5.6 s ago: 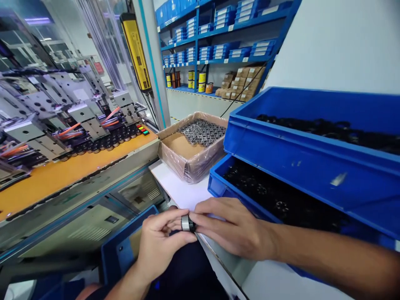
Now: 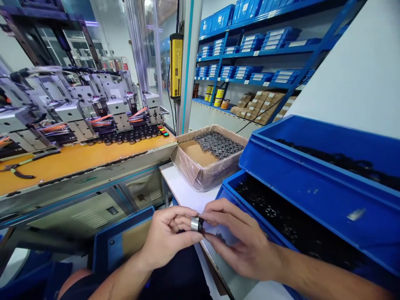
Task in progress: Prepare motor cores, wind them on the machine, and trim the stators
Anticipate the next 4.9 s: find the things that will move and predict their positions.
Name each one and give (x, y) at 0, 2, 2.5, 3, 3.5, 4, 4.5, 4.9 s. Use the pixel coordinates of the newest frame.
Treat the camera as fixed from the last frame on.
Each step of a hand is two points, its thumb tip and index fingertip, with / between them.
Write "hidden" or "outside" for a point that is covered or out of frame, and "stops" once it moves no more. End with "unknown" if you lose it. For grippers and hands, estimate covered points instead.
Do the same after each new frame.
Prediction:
silver metal stator core: (195, 223) (178, 231) (178, 226) (178, 222) (200, 221) (200, 226) (200, 227) (207, 225)
black plastic end cap: (201, 225) (176, 233) (175, 228) (174, 223) hidden hidden hidden hidden
left hand: (205, 241)/(200, 216) (191, 263)/(195, 222) unknown

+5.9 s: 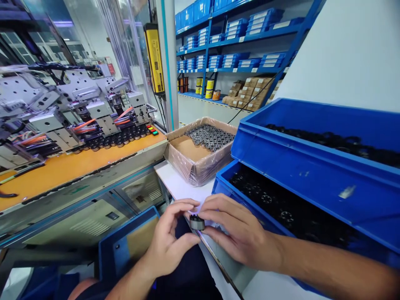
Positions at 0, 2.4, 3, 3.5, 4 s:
silver metal stator core: hidden hidden (178, 193) (198, 233) (201, 229)
left hand: (196, 235)/(194, 210) (204, 146)/(201, 143) (183, 202)/(183, 186) (209, 254)/(204, 221) (214, 247)/(206, 217)

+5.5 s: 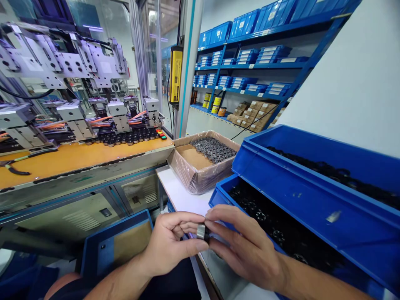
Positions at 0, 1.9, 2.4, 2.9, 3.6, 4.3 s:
silver metal stator core: (201, 232) hidden (187, 217) (169, 217) (193, 230) (196, 233)
black plastic end cap: (207, 233) hidden (183, 217) (165, 217) hidden hidden

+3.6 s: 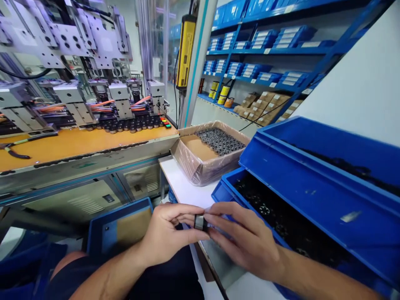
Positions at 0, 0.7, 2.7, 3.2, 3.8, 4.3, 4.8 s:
silver metal stator core: (199, 223) (203, 227) (106, 125) hidden hidden hidden hidden
silver metal stator core: hidden hidden hidden hidden (212, 140) (186, 200) (202, 223)
left hand: (210, 240)/(206, 212) (206, 235)/(208, 219) (114, 125)/(111, 121) (208, 143)/(206, 139) (217, 142)/(215, 138) (188, 210)/(192, 192) (210, 243)/(207, 213)

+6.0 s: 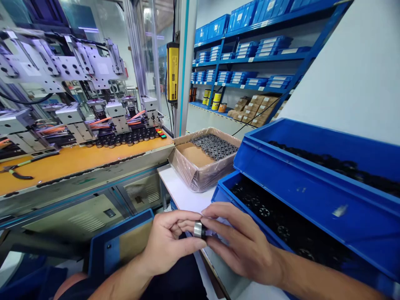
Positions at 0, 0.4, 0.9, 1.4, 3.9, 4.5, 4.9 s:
silver metal stator core: (198, 229) (197, 228) (196, 230) (195, 230) hidden (171, 218) (192, 226)
black plastic end cap: (203, 231) (203, 230) (202, 231) (201, 233) hidden (167, 219) hidden

